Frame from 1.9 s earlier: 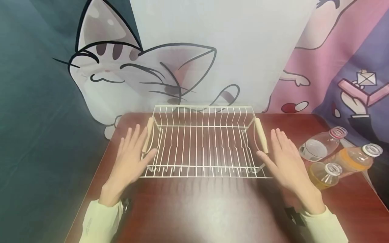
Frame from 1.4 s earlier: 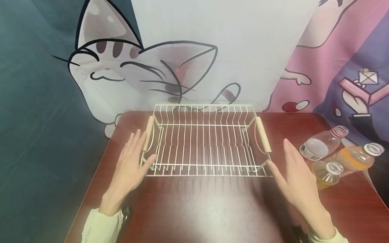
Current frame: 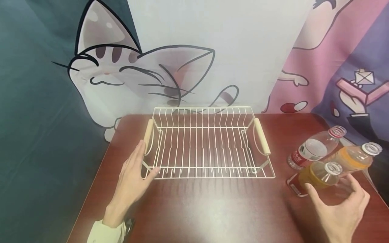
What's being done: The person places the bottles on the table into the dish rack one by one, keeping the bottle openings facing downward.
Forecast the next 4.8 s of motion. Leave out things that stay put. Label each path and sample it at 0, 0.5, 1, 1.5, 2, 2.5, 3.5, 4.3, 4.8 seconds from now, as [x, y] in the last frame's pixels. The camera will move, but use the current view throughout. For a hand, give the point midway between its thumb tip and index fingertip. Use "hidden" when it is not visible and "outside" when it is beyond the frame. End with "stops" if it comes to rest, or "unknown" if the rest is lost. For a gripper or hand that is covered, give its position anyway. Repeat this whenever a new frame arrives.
bottle with yellow and red label: [312, 178] [311, 177] [309, 177] [309, 177] [309, 170] [311, 155] [247, 162] [232, 166] [231, 166]
left hand: [150, 156] [150, 155] [150, 155] [150, 155] [150, 155] [160, 153] [209, 158] [221, 165] [218, 165]
right hand: [329, 182] [320, 182] [320, 182] [321, 182] [320, 172] [319, 155] [249, 160] [232, 165] [233, 166]

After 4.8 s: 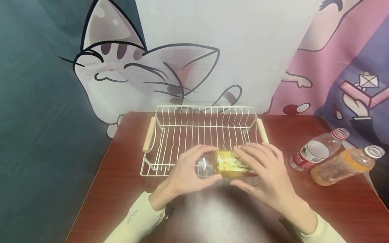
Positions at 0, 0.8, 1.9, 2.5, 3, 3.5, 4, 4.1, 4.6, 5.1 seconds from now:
bottle with yellow and red label: [232, 164] [226, 145] [215, 139] [199, 115] [181, 101] [175, 102] [171, 109] [171, 112] [170, 121] [169, 122]
left hand: [219, 163] [209, 157] [198, 160] [153, 145] [150, 146] stops
right hand: [234, 165] [249, 131] [227, 114] [208, 82] [185, 73] [180, 78] [175, 86] [174, 89] [172, 99] [171, 101]

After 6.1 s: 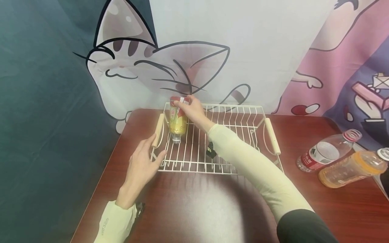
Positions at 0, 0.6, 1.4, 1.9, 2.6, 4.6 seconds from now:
right hand: [181, 98] [181, 96] [202, 90] [243, 109] [299, 149] [371, 167]

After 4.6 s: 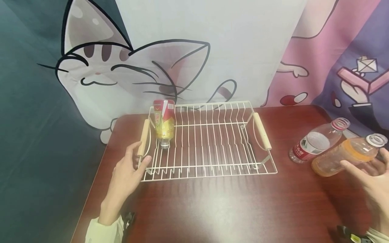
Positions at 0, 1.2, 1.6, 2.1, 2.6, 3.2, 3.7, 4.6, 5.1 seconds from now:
tall bottle with orange label: [346, 156] [355, 159] [366, 158] [354, 152] [314, 148] [261, 152] [240, 160] [230, 166] [224, 152]
left hand: [143, 149] [143, 149] [143, 149] [142, 149] [141, 148] [168, 153] [207, 161] [216, 168] [204, 158]
right hand: [361, 155] [363, 157] [376, 155] [355, 152] [312, 144] [259, 150] [238, 157] [227, 166] [245, 151]

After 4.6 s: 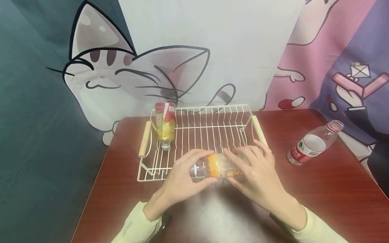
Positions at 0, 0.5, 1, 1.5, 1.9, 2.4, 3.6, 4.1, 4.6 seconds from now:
tall bottle with orange label: [229, 165] [222, 151] [222, 144] [221, 142] [219, 134] [219, 108] [190, 90] [186, 104] [184, 117]
left hand: [215, 167] [203, 158] [200, 155] [200, 157] [190, 156] [157, 152] [154, 154] stops
right hand: [225, 165] [241, 150] [253, 130] [243, 122] [236, 108] [227, 75] [193, 59] [186, 77] [183, 92]

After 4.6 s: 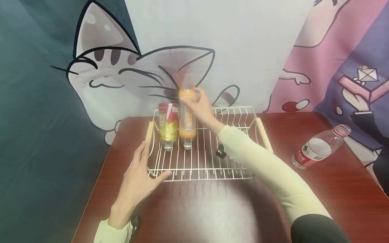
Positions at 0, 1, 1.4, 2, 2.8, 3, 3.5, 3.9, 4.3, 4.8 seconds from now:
right hand: [187, 92] [187, 95] [187, 95] [188, 95] [210, 76] [221, 72] [247, 83] [273, 118] [300, 149] [328, 152]

